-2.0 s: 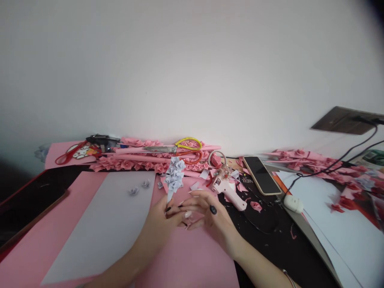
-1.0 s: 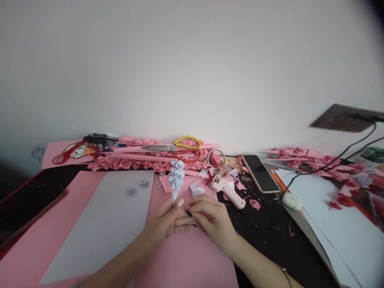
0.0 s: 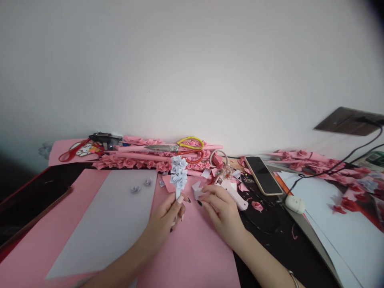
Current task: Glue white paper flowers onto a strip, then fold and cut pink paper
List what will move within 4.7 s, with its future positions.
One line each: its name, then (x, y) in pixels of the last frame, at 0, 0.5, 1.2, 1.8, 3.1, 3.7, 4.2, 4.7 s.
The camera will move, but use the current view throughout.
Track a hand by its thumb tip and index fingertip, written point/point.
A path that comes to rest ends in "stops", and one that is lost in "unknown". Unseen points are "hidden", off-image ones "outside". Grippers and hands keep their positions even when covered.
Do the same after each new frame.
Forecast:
white paper flower stalk: (179, 175) (183, 180) stops
pink hot glue gun: (229, 187) (226, 183) (241, 176) (220, 211) (217, 210) (218, 210) stops
left hand: (184, 196)/(187, 205) (190, 207)/(196, 208) (192, 209)/(197, 206) (190, 208)/(190, 224) stops
right hand: (205, 200)/(199, 202) (234, 189)/(238, 173) (239, 185)/(243, 174) (215, 220)/(218, 217) (214, 217)/(221, 218) stops

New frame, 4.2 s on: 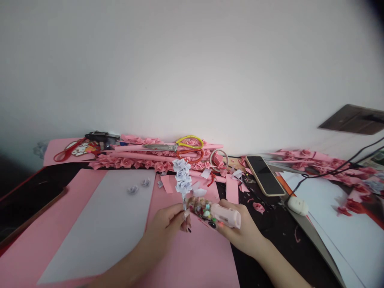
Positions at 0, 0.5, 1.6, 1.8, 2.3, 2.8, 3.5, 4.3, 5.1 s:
white paper flower stalk: (182, 179) (184, 180) (181, 179) (183, 179) (184, 179) (182, 178) (183, 179) (181, 179) (169, 173)
pink hot glue gun: (217, 213) (218, 210) (216, 209) (216, 208) (218, 207) (217, 208) (216, 212) (216, 211) (238, 182)
left hand: (188, 211)/(189, 226) (187, 212)/(188, 228) (188, 211)/(188, 227) (188, 211)/(189, 228) (190, 211)/(191, 228) (190, 210)/(192, 227) (191, 213)/(195, 228) (191, 211)/(195, 226) (183, 202)/(186, 211)
right hand: (214, 222)/(225, 224) (215, 220)/(223, 222) (214, 219)/(223, 223) (214, 218)/(219, 220) (214, 216)/(217, 220) (214, 218)/(220, 222) (213, 219)/(222, 224) (214, 220)/(224, 225) (236, 193)/(233, 186)

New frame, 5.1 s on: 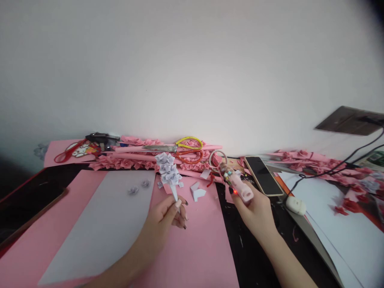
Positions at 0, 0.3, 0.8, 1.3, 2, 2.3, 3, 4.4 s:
white paper flower stalk: (169, 174) (141, 163) (130, 161) (140, 164) (159, 168) (169, 169) (168, 170) (172, 172)
small white paper flower: hidden (178, 178) (178, 178) (177, 177) (187, 200) (183, 208) stops
left hand: (183, 202)/(186, 211) (162, 188)/(164, 200) (157, 185)/(160, 193) (161, 186)/(164, 195) (173, 194)/(172, 201) (184, 203)/(183, 201) (187, 205)/(184, 203) (189, 209)/(190, 204)
right hand: (235, 193)/(232, 186) (234, 191)/(236, 177) (206, 192)/(198, 188) (184, 176)/(182, 176) (197, 200)/(192, 203) (195, 207)/(189, 207) (196, 211)/(190, 209) (197, 215)/(191, 210)

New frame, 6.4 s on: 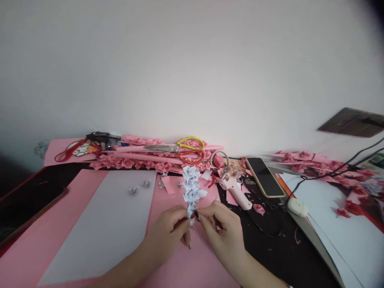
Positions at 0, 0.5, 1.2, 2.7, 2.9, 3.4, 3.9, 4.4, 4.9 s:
white paper flower stalk: (191, 188) (188, 190) (185, 193) (187, 194) (187, 194) (185, 190) (180, 178) (181, 176) (183, 175)
pink hot glue gun: (233, 188) (233, 188) (233, 188) (233, 188) (233, 188) (233, 188) (233, 188) (233, 184) (246, 175)
small white paper flower: (192, 209) (191, 210) (190, 211) (191, 213) (191, 212) (188, 207) (181, 193) (182, 192) (182, 190)
left hand: (193, 219)/(194, 231) (194, 222)/(198, 225) (196, 223)/(200, 223) (198, 229)/(202, 233) (199, 228)/(202, 233) (200, 224)/(201, 231) (190, 206)/(195, 205) (189, 204)/(190, 224) (187, 203)/(194, 210)
right hand: (202, 214)/(197, 218) (201, 215)/(200, 225) (197, 216)/(195, 218) (197, 218)/(196, 223) (197, 217)/(197, 224) (203, 214)/(200, 217) (231, 190)/(228, 184) (233, 191)/(237, 181) (246, 187)/(249, 173)

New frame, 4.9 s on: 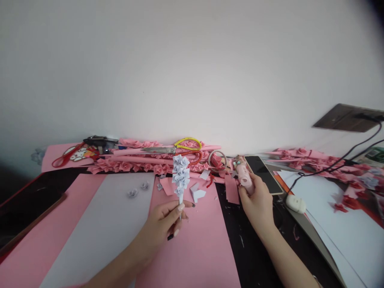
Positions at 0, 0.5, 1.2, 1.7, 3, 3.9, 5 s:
white paper flower stalk: (181, 176) (178, 177) (167, 174) (175, 178) (187, 186) (186, 184) (182, 179)
pink hot glue gun: (242, 174) (238, 188) (223, 195) (218, 200) (224, 201) (269, 182) (221, 204)
small white paper flower: (179, 190) (178, 191) (173, 189) (179, 194) (189, 205) (188, 203) (183, 194)
pink paper scrap: hidden (227, 190) hidden hidden (212, 185) (266, 164) (207, 208)
left hand: (185, 204)/(192, 211) (187, 205)/(185, 223) (184, 204)/(188, 215) (187, 208)/(191, 219) (196, 220)/(203, 224) (196, 219)/(200, 227) (191, 210)/(194, 221)
right hand: (244, 186)/(246, 172) (227, 198)/(226, 195) (219, 205)/(219, 208) (213, 211)/(211, 209) (210, 210)/(208, 206) (248, 180)/(251, 175) (213, 215)/(212, 216)

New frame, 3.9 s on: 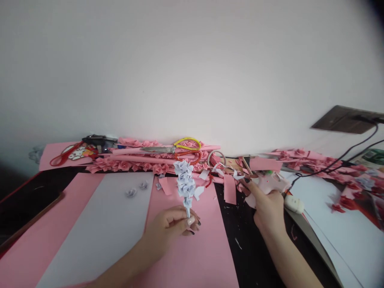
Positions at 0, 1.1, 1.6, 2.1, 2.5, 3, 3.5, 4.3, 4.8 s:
pink hot glue gun: (268, 182) (220, 204) stops
small white paper flower: (187, 202) (182, 194) stops
pink paper scrap: (265, 165) (206, 208) (207, 207) (206, 206) (207, 208) (205, 209) (204, 210) (205, 208) (206, 206)
left hand: (195, 218)/(199, 227) (190, 209)/(193, 220) (190, 210)/(192, 222) (191, 211)/(192, 223) (191, 211)/(192, 223) (191, 211)/(191, 225) (191, 211)/(191, 226) (190, 210)/(192, 224) (191, 210)/(193, 223)
right hand: (247, 180)/(250, 176) (212, 215)/(211, 216) (212, 215)/(215, 219) (212, 215)/(214, 218) (212, 215)/(213, 216) (213, 218)/(216, 221) (212, 217)/(215, 222) stops

